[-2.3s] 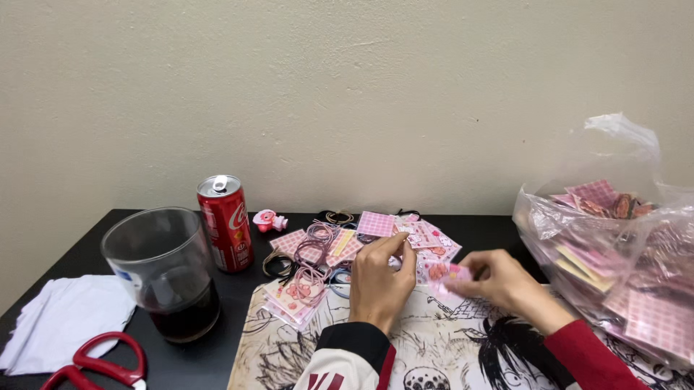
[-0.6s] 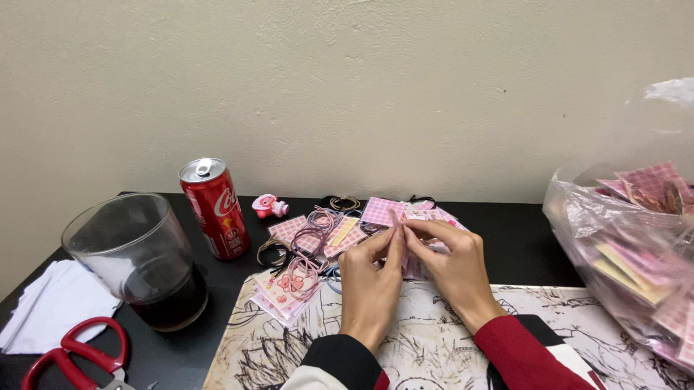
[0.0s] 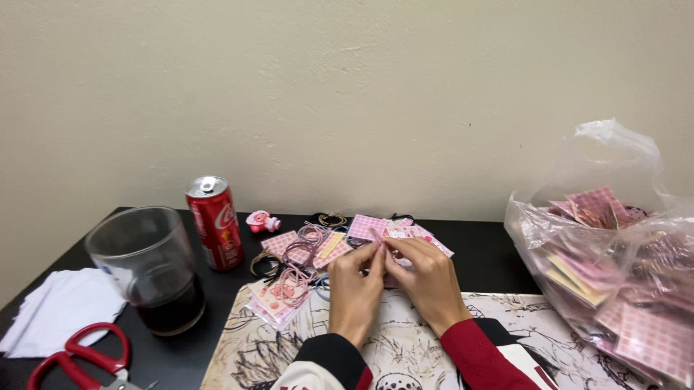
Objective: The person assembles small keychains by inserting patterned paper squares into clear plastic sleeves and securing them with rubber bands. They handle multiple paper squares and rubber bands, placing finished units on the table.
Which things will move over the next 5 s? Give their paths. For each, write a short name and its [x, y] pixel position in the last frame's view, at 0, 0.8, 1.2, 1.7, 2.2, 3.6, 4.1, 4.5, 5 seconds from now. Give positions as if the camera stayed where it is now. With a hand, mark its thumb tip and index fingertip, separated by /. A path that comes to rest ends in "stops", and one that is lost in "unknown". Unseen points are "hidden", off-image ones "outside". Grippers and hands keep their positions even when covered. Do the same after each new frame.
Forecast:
pink gingham sleeve: [380, 245] [387, 252] [390, 248] [378, 253] [339, 233] [323, 225] [340, 255] [359, 272] [367, 268]
light blue elastic bands: [323, 286] [323, 286] [323, 286] [323, 286] [323, 286] [362, 300] [340, 276] [365, 257] [383, 264]
left hand: [387, 254]/[383, 236] [390, 257]/[389, 236] [388, 263]/[393, 240] [373, 253]/[386, 249] [355, 237]/[359, 221] [344, 237]/[333, 206] [346, 233]/[347, 227] [372, 249]/[367, 237] [382, 265]/[385, 241]
right hand: [385, 259]/[386, 240] [389, 257]/[389, 242] [394, 252]/[395, 240] [391, 247]/[391, 233] [376, 257]/[372, 238] [351, 294]/[354, 286] [349, 286]/[344, 276] [375, 256]/[379, 236] [384, 249]/[388, 240]

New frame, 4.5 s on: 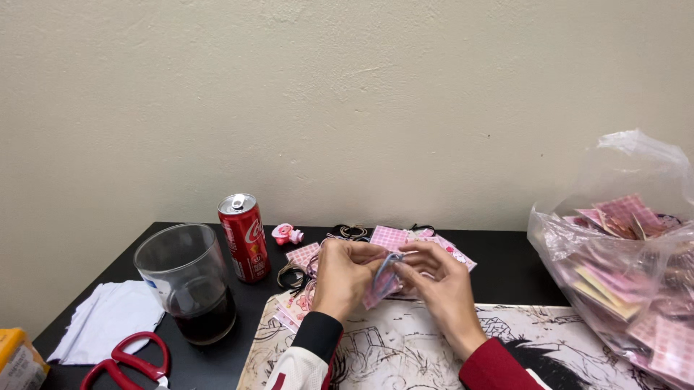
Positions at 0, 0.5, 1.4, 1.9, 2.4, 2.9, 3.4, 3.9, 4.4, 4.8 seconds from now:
pink gingham sleeve: [381, 285] [388, 281] [381, 281] [386, 274] [391, 274] [388, 265] [398, 262] [399, 260] [394, 255] [402, 251]
light blue elastic bands: [386, 271] [405, 278] [413, 270] [409, 273] [416, 268] [416, 260] [426, 265] [431, 251] [425, 260] [436, 242]
left hand: [393, 262]/[388, 250] [404, 278]/[406, 255] [405, 274]/[397, 248] [400, 285]/[399, 247] [404, 289]/[403, 246] [405, 286]/[400, 244] [413, 289]/[405, 243] [420, 286]/[405, 232] [415, 281]/[417, 245] [409, 248]/[398, 235]
right hand: [396, 269]/[399, 249] [405, 262]/[408, 253] [421, 252]/[402, 264] [407, 265]/[411, 252] [399, 266]/[403, 257] [405, 278]/[403, 258] [412, 275]/[411, 256] [413, 263]/[413, 248] [406, 269]/[404, 263] [412, 253]/[409, 239]

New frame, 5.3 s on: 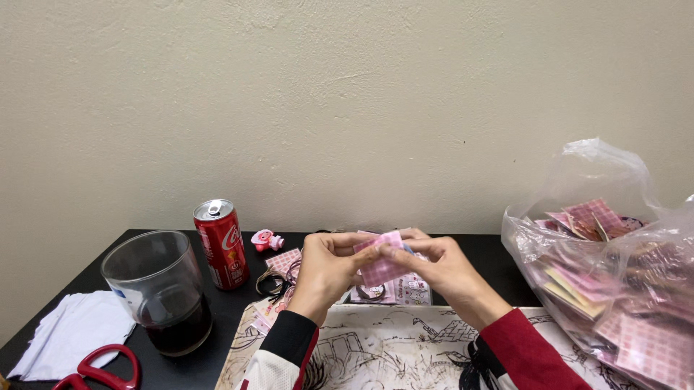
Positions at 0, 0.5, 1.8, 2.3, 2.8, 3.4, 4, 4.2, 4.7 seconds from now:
pink gingham sleeve: [381, 258] [394, 248] [393, 240] [393, 236] [394, 234] [394, 233] [389, 232] [387, 227] [405, 248]
left hand: [391, 247]/[383, 237] [385, 241]/[379, 236] [391, 235]/[398, 230] [397, 239]/[399, 225] [398, 237]/[402, 228] [396, 231]/[402, 224] [384, 219]/[394, 220] [376, 213]/[389, 213] [404, 230]/[410, 234]
right hand: [379, 256]/[373, 247] [381, 251]/[375, 247] [423, 219]/[419, 210] [423, 217]/[411, 219] [422, 220]/[416, 216] [420, 220]/[417, 215] [421, 222]/[415, 218] [426, 217]/[418, 212] [418, 230]/[416, 231]

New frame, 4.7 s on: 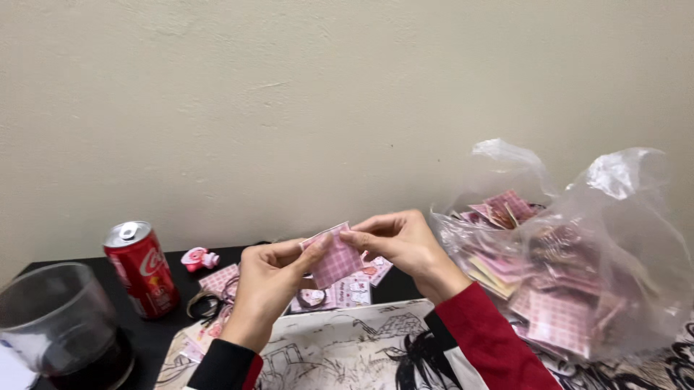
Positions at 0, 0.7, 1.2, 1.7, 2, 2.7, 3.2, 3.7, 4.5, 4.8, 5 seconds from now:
pink gingham sleeve: [332, 256] [517, 187] [476, 219] [476, 220] hidden hidden hidden hidden hidden hidden hidden
peach-pink gingham sleeve: hidden [348, 258] [348, 258] [348, 258] [348, 258] [337, 264] [314, 259] [310, 241] [327, 253] [293, 247] [285, 253]
purple elastic bands: hidden hidden hidden hidden [320, 306] [311, 336] stops
left hand: [328, 239]/[337, 241] [290, 291]/[275, 292] [259, 302]/[276, 286] [281, 286]/[304, 273] [310, 294]/[325, 278] [305, 280]/[313, 290] [325, 267]/[319, 240] [320, 247]/[327, 240] [327, 260]/[336, 253] [311, 247]/[291, 219] [302, 253]/[307, 242]
right hand: [343, 237]/[342, 237] [513, 176]/[520, 175] [477, 219]/[482, 217] [480, 242]/[490, 240] [464, 218]/[484, 219] [354, 277]/[348, 262] [322, 262]/[314, 244] [322, 251]/[317, 241] [349, 238]/[347, 234] [330, 244]/[329, 238] [322, 254]/[319, 250]

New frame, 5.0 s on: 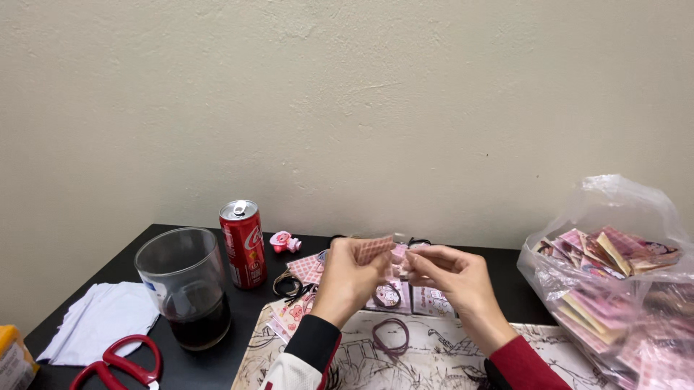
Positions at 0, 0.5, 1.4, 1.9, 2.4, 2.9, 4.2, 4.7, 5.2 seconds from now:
peach-pink gingham sleeve: [374, 250] [368, 253] [369, 266] [378, 284] [386, 286] [383, 288] [389, 285] [389, 286] [395, 284]
purple elastic bands: [390, 337] [393, 341] [395, 355] [397, 336] [395, 292] [417, 282] [419, 280] hidden hidden
left hand: [392, 254]/[395, 243] [394, 261]/[393, 251] [390, 266]/[384, 252] [393, 278]/[387, 262] [395, 288]/[388, 267] [403, 290]/[395, 274] [413, 293]/[407, 276] [401, 282]/[398, 273] [408, 287]/[405, 278]
right hand: [410, 258]/[406, 253] [381, 329]/[370, 324] [372, 350]/[377, 336] [388, 321]/[384, 317] [401, 279]/[401, 272] [407, 285]/[408, 275] [412, 281]/[410, 270] [411, 278]/[406, 269] [411, 278]/[402, 274]

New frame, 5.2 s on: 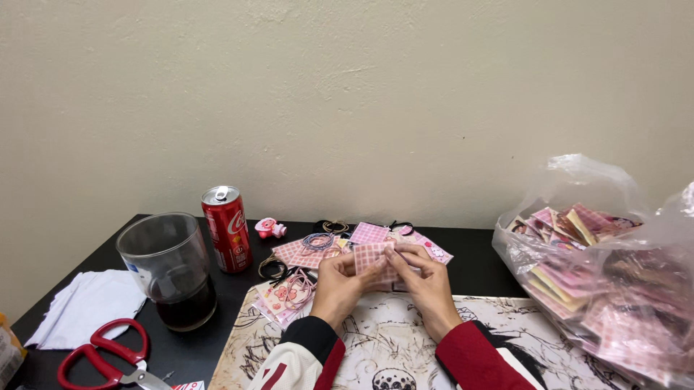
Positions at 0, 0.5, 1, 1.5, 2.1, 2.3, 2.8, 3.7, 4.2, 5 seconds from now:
peach-pink gingham sleeve: [375, 262] [376, 258] [381, 259] [379, 259] [388, 264] [388, 263] stops
left hand: [386, 264]/[384, 256] [378, 257]/[374, 250] [378, 262]/[377, 253] [381, 255]/[372, 251] [401, 280]/[390, 252] [396, 255]/[393, 248] [386, 245]/[384, 240] [395, 257]/[391, 248] [395, 260]/[391, 247] [392, 257]/[392, 257]
right hand: [389, 255]/[382, 252] [383, 259]/[375, 251] [384, 266]/[377, 262] [374, 276]/[374, 262] [402, 252]/[413, 228] [401, 248]/[404, 236] [412, 239]/[411, 236] [404, 244]/[406, 240] [408, 245]/[410, 241] [411, 251]/[409, 244]

